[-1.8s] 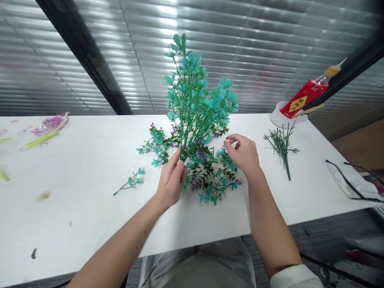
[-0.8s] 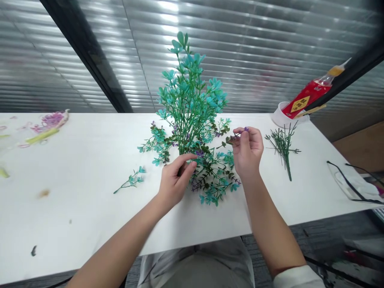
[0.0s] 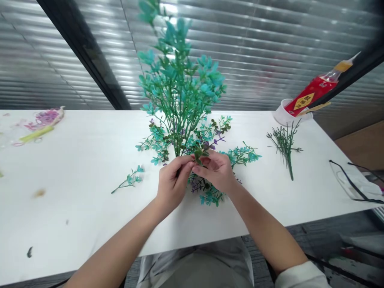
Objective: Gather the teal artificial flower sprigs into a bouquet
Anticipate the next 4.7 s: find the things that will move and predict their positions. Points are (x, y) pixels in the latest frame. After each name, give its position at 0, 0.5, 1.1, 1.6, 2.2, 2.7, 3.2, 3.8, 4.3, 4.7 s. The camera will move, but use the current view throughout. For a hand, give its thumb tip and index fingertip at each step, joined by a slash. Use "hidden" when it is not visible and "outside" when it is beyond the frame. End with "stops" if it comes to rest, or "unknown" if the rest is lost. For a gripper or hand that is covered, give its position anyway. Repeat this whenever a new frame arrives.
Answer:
teal artificial flower bouquet: (179, 86) (195, 87) (197, 78) (199, 78) (202, 72) (204, 82) (209, 85) (217, 88) (222, 93) (222, 93)
purple-tipped leafy sprig: (203, 150) (217, 156) (217, 155) (217, 160) (216, 169) (214, 180) (194, 194) (189, 184) (196, 184) (197, 185)
left hand: (191, 163)/(195, 163) (194, 168)/(196, 164) (186, 165)/(181, 162) (183, 161)/(182, 160) (185, 167)/(185, 161) (184, 164)/(185, 160) (186, 166)/(187, 159) (191, 175)/(187, 158) (197, 179)/(192, 162) (197, 178)/(192, 155)
right hand: (193, 172)/(195, 160) (200, 165)/(202, 162) (201, 162)/(200, 160) (197, 167)/(198, 167) (196, 172)/(197, 170) (197, 175)/(193, 174) (197, 177)/(189, 175) (198, 173)/(189, 170) (201, 175)/(193, 172) (202, 175)/(193, 171)

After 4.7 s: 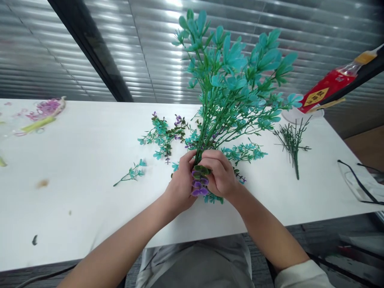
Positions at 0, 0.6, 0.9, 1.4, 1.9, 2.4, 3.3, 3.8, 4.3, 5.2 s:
teal artificial flower bouquet: (231, 84) (232, 74) (246, 87) (226, 85) (218, 83) (219, 83) (230, 85) (226, 89) (226, 92) (223, 98)
purple-tipped leafy sprig: (200, 181) (202, 195) (203, 197) (226, 164) (232, 150) (223, 151) (217, 143) (213, 143) (215, 144) (216, 144)
left hand: (201, 174)/(196, 150) (199, 174)/(209, 152) (199, 172)/(208, 147) (203, 163)/(200, 155) (201, 161)/(197, 153) (199, 163)/(197, 151) (196, 166)/(202, 152) (196, 164)/(201, 151) (197, 164)/(203, 150) (200, 166)/(205, 152)
right hand: (206, 171)/(197, 167) (209, 175)/(197, 175) (209, 176)/(199, 177) (209, 166)/(206, 165) (210, 156)/(209, 154) (203, 158)/(206, 156) (201, 156)/(202, 157) (199, 158)/(201, 161) (203, 158)/(205, 169) (201, 162)/(201, 167)

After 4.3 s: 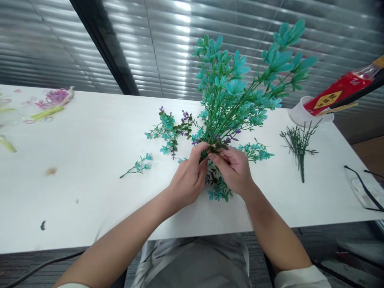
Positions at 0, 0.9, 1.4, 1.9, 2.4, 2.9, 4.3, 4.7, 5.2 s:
teal artificial flower bouquet: (239, 88) (236, 94) (239, 84) (236, 81) (237, 78) (241, 86) (244, 98) (243, 100) (256, 91)
purple-tipped leafy sprig: (223, 142) (224, 142) (228, 146) (229, 144) (232, 158) (231, 165) (231, 152) (229, 154) (238, 156)
left hand: (204, 160)/(210, 147) (206, 163)/(212, 149) (202, 164)/(211, 147) (202, 162)/(212, 143) (202, 162)/(212, 143) (203, 162)/(215, 145) (208, 164)/(213, 145) stops
right hand: (210, 155)/(211, 165) (208, 159)/(208, 164) (207, 160)/(209, 166) (207, 158)/(215, 145) (211, 161)/(225, 152) (218, 164)/(222, 162) (214, 160)/(224, 153) (214, 162)/(222, 155) (217, 160)/(229, 155)

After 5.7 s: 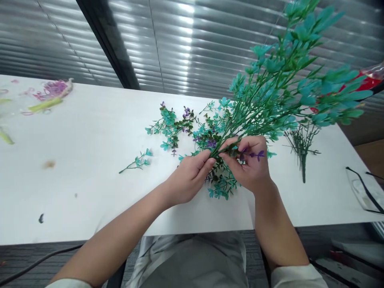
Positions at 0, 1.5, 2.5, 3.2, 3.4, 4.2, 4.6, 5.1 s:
teal artificial flower bouquet: (279, 90) (229, 76) (249, 67) (245, 68) (246, 67) (255, 68) (247, 65) (207, 68)
purple-tipped leafy sprig: (246, 154) (226, 132) (237, 142) (224, 137) (231, 146) (230, 136) (230, 138) (189, 122)
left hand: (215, 158)/(204, 171) (205, 148)/(200, 165) (209, 159)/(204, 170) (214, 156)/(206, 170) (213, 158)/(206, 171) (212, 158)/(208, 168) (205, 153)/(201, 167) (198, 140)/(193, 155)
right hand: (221, 156)/(238, 151) (210, 150)/(214, 154) (215, 148)/(219, 156) (214, 152)/(215, 154) (212, 152)/(214, 156) (206, 158)/(213, 157) (208, 153)/(218, 157) (223, 165)/(215, 163)

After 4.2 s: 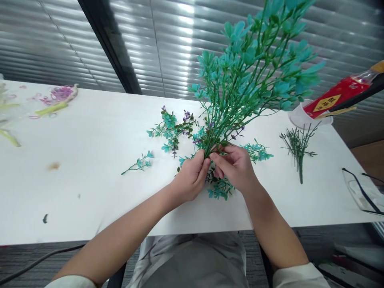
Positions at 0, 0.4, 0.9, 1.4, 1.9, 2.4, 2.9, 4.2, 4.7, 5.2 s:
teal artificial flower bouquet: (249, 76) (242, 73) (206, 76) (197, 73) (207, 74) (183, 66) (171, 72) (209, 42) (225, 40) (231, 43)
purple-tipped leafy sprig: (228, 138) (228, 140) (189, 125) (194, 125) (189, 124) (185, 123) (185, 121) (192, 120) (191, 122) (189, 126)
purple-tipped leafy sprig: hidden hidden (211, 170) (214, 159) (214, 158) (214, 156) (211, 157) (263, 148) (261, 163) (260, 151)
left hand: (211, 159)/(207, 169) (205, 154)/(201, 168) (198, 142)/(193, 156) (195, 141)/(190, 156) (207, 153)/(194, 158) (200, 149)/(186, 152) (194, 144)/(178, 146) (197, 151)/(200, 163) (203, 157)/(202, 165) (206, 156)/(194, 165)
right hand: (205, 159)/(212, 158) (207, 155)/(217, 158) (222, 167)/(215, 165) (221, 158)/(212, 156) (220, 157)/(212, 157) (219, 157)/(217, 153) (217, 160)/(212, 161) (228, 154)/(231, 150) (225, 160)/(225, 158) (229, 156)/(228, 156)

